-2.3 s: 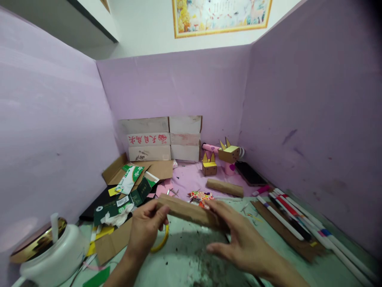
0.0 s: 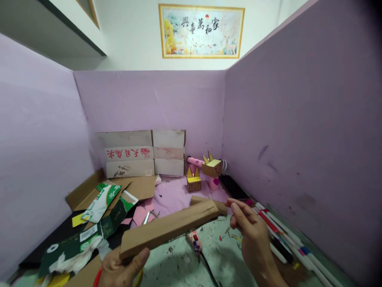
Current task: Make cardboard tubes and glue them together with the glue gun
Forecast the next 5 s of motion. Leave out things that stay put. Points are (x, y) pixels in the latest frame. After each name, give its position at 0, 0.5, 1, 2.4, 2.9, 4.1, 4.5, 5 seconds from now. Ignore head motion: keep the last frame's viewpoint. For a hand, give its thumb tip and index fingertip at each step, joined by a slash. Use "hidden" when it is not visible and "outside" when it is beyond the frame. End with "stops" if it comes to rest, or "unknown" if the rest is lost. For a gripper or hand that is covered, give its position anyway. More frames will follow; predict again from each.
long cardboard tube: (171, 227) (166, 223) (172, 228) (170, 268) outside outside outside outside
left hand: (146, 251)/(147, 247) (145, 242)/(146, 245) (151, 250)/(149, 254) (135, 236)/(138, 239) (165, 265)/(165, 247) (173, 264)/(169, 270) (161, 252)/(152, 266) (152, 237)/(151, 250)
right hand: (232, 204)/(227, 203) (227, 208)/(244, 191) (221, 210)/(224, 197) outside outside outside (199, 219)/(197, 219) (202, 204)/(201, 198)

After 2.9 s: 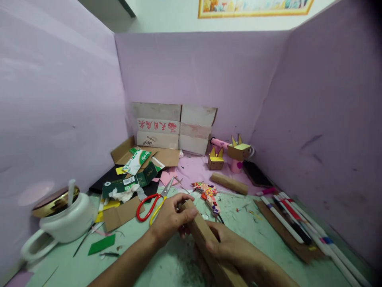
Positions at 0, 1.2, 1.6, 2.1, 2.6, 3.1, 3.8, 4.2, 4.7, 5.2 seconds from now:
long cardboard tube: (209, 243) (220, 253) (210, 243) (201, 231) (195, 215) (194, 225) (191, 234) (186, 222) (198, 217) (200, 216)
short cardboard tube: (229, 183) (229, 183) (229, 183) (227, 180) (204, 202) (200, 208) (194, 212) (188, 201) (183, 194) (185, 195)
left hand: (199, 209)/(194, 200) (203, 211)/(196, 215) (194, 200)/(184, 209) (185, 190)/(181, 199) (186, 194)/(184, 207) (180, 200)/(179, 206) (183, 202)/(183, 204) (172, 185)/(171, 186) (170, 183)/(168, 181) (172, 183)/(168, 183)
right hand: (208, 244)/(189, 237) (206, 242)/(197, 238) (226, 186)/(221, 187) (224, 178)/(223, 174) (206, 216)/(202, 193) (203, 216)/(198, 195) (194, 224)/(192, 199) (209, 235)/(200, 198) (218, 250)/(201, 196) (223, 250)/(204, 198)

